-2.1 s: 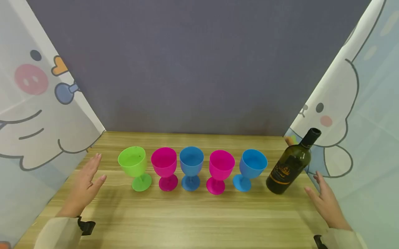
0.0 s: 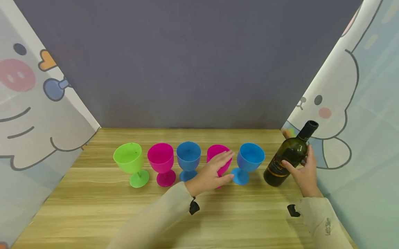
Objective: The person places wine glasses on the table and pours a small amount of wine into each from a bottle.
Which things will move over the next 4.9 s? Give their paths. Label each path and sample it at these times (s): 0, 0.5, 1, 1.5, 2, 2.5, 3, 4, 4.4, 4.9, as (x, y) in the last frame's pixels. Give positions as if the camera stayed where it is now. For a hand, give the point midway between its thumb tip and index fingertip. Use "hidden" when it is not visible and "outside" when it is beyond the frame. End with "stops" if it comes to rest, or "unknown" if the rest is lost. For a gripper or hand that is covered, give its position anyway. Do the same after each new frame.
left hand: (234, 166) (256, 166) (251, 165) (248, 159) (249, 157) (249, 153) (251, 153) stops
right hand: (302, 153) (302, 153) (303, 150) (300, 153) (298, 157) (296, 158) (297, 156) (295, 157) (296, 159) (300, 159)

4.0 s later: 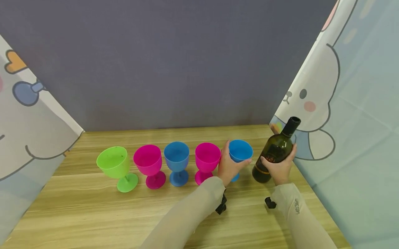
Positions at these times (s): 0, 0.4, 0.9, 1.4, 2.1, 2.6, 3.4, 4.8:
dark green wine bottle: (276, 150) (277, 152) (281, 153) (288, 152) (290, 156) (294, 159) (298, 162) (302, 163)
right hand: (283, 152) (284, 154) (287, 154) (295, 153) (297, 157) (300, 160) (297, 163) (297, 160)

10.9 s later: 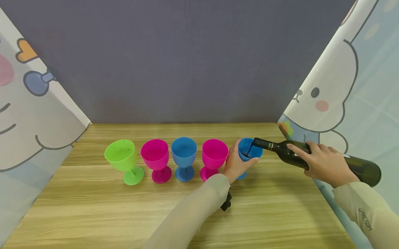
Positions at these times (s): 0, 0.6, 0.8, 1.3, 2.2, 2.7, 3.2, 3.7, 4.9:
dark green wine bottle: (316, 160) (315, 159) (315, 159) (314, 159) (306, 162) (305, 162) (305, 162) (302, 162) (297, 162)
left hand: (252, 149) (252, 149) (252, 149) (251, 149) (251, 149) (249, 150) (249, 154) (249, 158) (245, 172)
right hand: (301, 159) (301, 159) (300, 160) (300, 159) (299, 162) (298, 161) (296, 160) (295, 159) (290, 157)

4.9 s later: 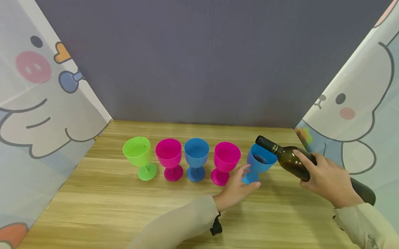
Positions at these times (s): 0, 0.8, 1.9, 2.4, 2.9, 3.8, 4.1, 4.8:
dark green wine bottle: (313, 169) (306, 165) (298, 161) (299, 160) (300, 158) (295, 157) stops
left hand: (257, 176) (233, 174) (224, 159) (225, 158) (225, 156) (226, 155) stops
right hand: (306, 164) (299, 160) (288, 158) (287, 159) (287, 157) (281, 157) stops

